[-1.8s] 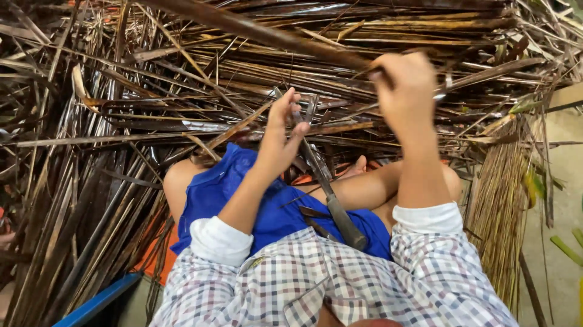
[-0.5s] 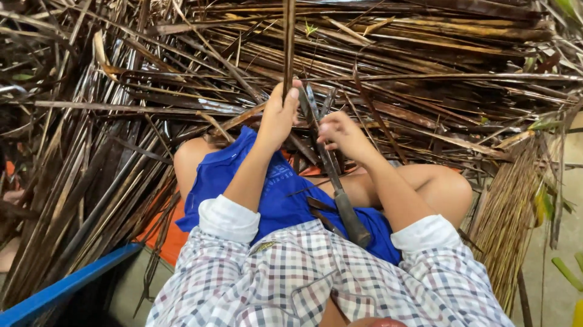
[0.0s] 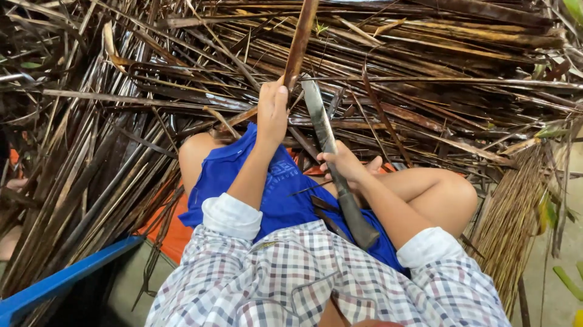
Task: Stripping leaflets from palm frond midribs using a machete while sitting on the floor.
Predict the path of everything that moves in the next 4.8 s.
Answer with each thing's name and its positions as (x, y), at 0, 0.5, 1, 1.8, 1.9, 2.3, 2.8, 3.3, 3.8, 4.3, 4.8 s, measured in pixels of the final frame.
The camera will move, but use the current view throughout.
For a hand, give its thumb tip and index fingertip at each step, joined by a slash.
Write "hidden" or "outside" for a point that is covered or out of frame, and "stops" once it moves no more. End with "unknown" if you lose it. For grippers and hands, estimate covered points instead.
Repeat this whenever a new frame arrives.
machete: (334, 163) (344, 123) (326, 130) (328, 130) (331, 128) (331, 128) (332, 129) (351, 119) (403, 104) (413, 107) (432, 105)
brown palm leaflet with midrib: (301, 41) (304, 65) (379, 68) (357, 69) (365, 68) (399, 78) (380, 72) (384, 77) (373, 92) (301, 94) (306, 125)
left hand: (283, 88)/(287, 71) (294, 99)/(299, 99) (324, 121)/(328, 120) (322, 135)/(326, 135) (320, 136)/(328, 121) (325, 138)/(336, 139) (320, 132)/(332, 129) (302, 145)/(301, 159) (231, 138)/(234, 146) (113, 107)/(125, 100) (62, 130)/(67, 115)
right hand: (323, 154)/(324, 147) (350, 143)/(340, 125) (335, 153)/(340, 117) (341, 158)/(340, 118) (343, 155)/(344, 116) (338, 156)/(344, 116) (342, 151)/(347, 117) (353, 135)/(357, 102) (402, 97)/(409, 82) (420, 92)/(425, 82) (438, 87)/(450, 74)

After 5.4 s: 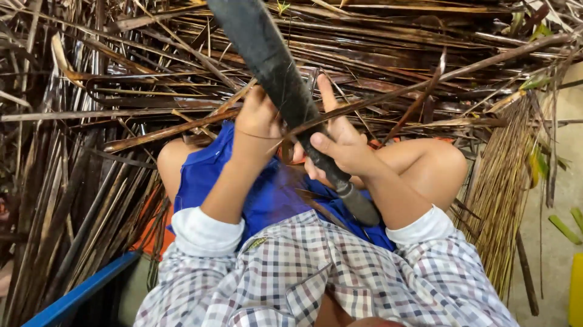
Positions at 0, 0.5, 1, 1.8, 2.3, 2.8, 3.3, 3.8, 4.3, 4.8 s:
machete: (296, 104) (300, 103) (334, 92) (390, 88) (400, 89) (406, 87) (416, 80) (443, 82) (352, 84) (355, 84)
brown palm leaflet with midrib: (296, 182) (390, 66) (366, 116) (331, 88) (289, 101) (248, 102) (289, 71) (329, 41) (296, 14) (279, 56)
long brown leaf strip: (178, 129) (178, 129) (178, 129) (178, 129) (178, 129) (178, 129) (178, 129) (208, 100) (218, 94) (218, 94)
left hand: (274, 102)/(276, 78) (294, 121)/(299, 114) (275, 123)/(290, 103) (197, 131)/(219, 116) (128, 152)/(139, 145) (33, 171)/(31, 160) (52, 172)/(79, 165) (262, 75)/(268, 76) (316, 64)/(319, 47) (286, 70)/(257, 43)
right hand: (313, 139)/(325, 77) (318, 146)/(318, 92) (343, 115)/(342, 76) (393, 84)/(400, 49) (406, 81)/(417, 46) (412, 76)/(423, 42) (421, 66)/(456, 47) (450, 67)/(468, 58) (352, 94)/(356, 73) (354, 98)/(348, 94)

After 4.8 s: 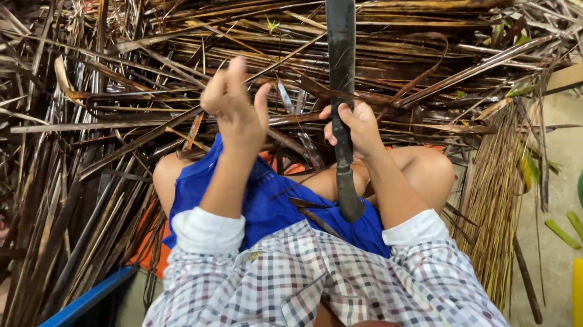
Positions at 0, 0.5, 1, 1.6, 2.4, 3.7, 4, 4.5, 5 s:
machete: (342, 95) (355, 93) (303, 112) (352, 103) (275, 119) (312, 131) (322, 103) (270, 126) (321, 116)
brown palm leaflet with midrib: (264, 71) (290, 89) (315, 106) (261, 98) (278, 109) (264, 100) (256, 86) (269, 85) (260, 93)
left hand: (272, 84)/(242, 60) (275, 108)/(276, 102) (288, 121)/(294, 114) (233, 129)/(239, 125) (255, 131)/(264, 130) (236, 131)/(239, 124) (233, 124)/(235, 117) (240, 126)/(243, 119) (227, 135)/(230, 130)
right hand: (341, 108)/(335, 105) (350, 115)/(355, 85) (316, 143)/(311, 103) (347, 107)/(342, 98) (297, 153)/(284, 145) (307, 124)/(303, 113) (323, 128)/(317, 116) (289, 153)/(276, 140) (318, 112)/(314, 113)

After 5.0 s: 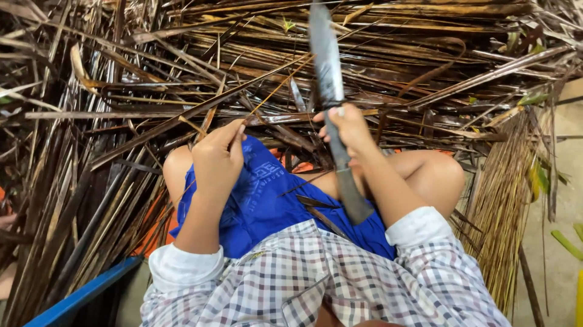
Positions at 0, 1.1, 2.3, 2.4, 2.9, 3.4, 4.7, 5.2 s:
machete: (333, 114) (326, 131) (302, 145) (298, 141) (228, 89) (231, 83) (390, 182) (501, 138)
brown palm leaflet with midrib: (278, 87) (512, 206) hidden hidden hidden hidden hidden hidden
blue T-shirt cloth: (266, 198) (266, 198) (247, 201) (252, 201) (238, 205) (237, 207) (267, 191) (285, 193)
left hand: (242, 128)/(246, 123) (305, 170)/(313, 162) (289, 179)/(276, 171) (288, 185)/(275, 176) (282, 190)/(282, 172) (264, 170)/(267, 167) (215, 253)/(218, 220) (101, 222)/(130, 216)
right hand: (331, 110)/(326, 111) (513, 227)/(525, 225) (302, 152)/(306, 140) (295, 144)/(299, 132) (234, 97)/(236, 91) (231, 77)/(237, 64) (365, 248)/(388, 210) (472, 198)/(489, 171)

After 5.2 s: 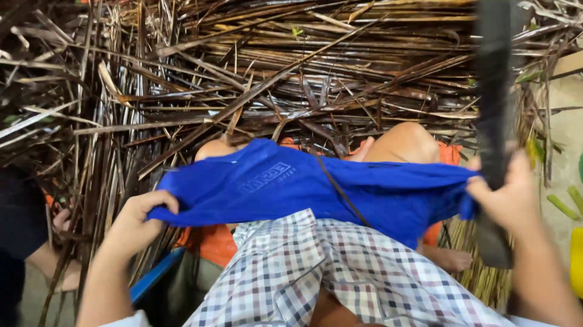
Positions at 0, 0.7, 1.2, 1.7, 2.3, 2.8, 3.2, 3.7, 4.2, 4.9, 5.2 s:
machete: (494, 127) (447, 155) (414, 124) (421, 146) (407, 176) (485, 200) (480, 148) (326, 138) (357, 130) (381, 122) (367, 133)
blue T-shirt cloth: (310, 189) (321, 198) (315, 183) (310, 181) (311, 183) (331, 205) (322, 201) (310, 184) (327, 192) stops
long brown leaf strip: (246, 98) (246, 98) (246, 98) (246, 98) (246, 98) (246, 98) (246, 98) (246, 98) (242, 103) (195, 132) (205, 125)
left hand: (155, 225)/(178, 219) (281, 176)/(286, 153) (253, 170)/(242, 149) (350, 215)/(356, 211) (363, 211)/(368, 210) (360, 195)/(373, 166) (338, 183)/(346, 164) (339, 198)/(337, 195) (285, 72)/(283, 64) (266, 126)/(267, 126) (294, 71)/(303, 64)
right hand: (470, 180)/(484, 157) (427, 197)/(442, 184) (405, 162)/(420, 131) (420, 173)/(427, 141) (396, 212)/(404, 196) (465, 239)/(471, 225) (460, 176)/(470, 171) (329, 147)/(329, 131) (358, 131)/(355, 121) (386, 115)/(379, 109) (369, 127)/(364, 116)

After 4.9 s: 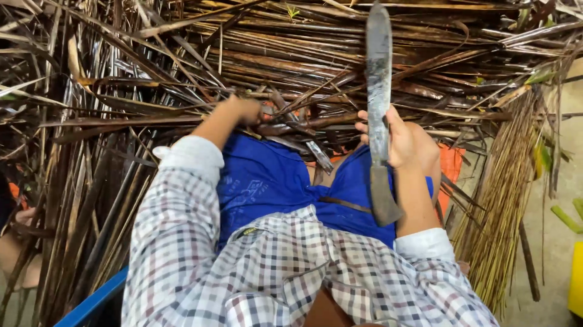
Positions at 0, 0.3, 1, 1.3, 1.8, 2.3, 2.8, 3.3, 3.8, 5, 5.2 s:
machete: (379, 118) (364, 129) (383, 115) (387, 114) (407, 106) (411, 101) (421, 107) (505, 110) (421, 142) (381, 116) (316, 143)
dark brown palm leaflet: hidden hidden (341, 43) (348, 41) (343, 37) (340, 72) (337, 27) outside (333, 35) outside (344, 75)
left hand: (255, 117)/(256, 117) (288, 58)/(298, 50) (299, 38)/(313, 20) (298, 42)/(309, 31) (297, 24)/(300, 16) (290, 78)/(293, 70) (267, 15)/(277, 19) outside (350, 57)/(374, 66) (249, 99)/(255, 79) (299, 126)/(303, 116)
right hand: (385, 110)/(378, 104) (365, 123)/(361, 110) (383, 120)/(382, 105) (388, 115)/(385, 95) (412, 101)/(401, 93) (410, 98)/(403, 93) (423, 103)/(414, 98) (487, 128)/(501, 115) (420, 163)/(424, 138) (375, 134)/(373, 113) (330, 175)/(333, 133)

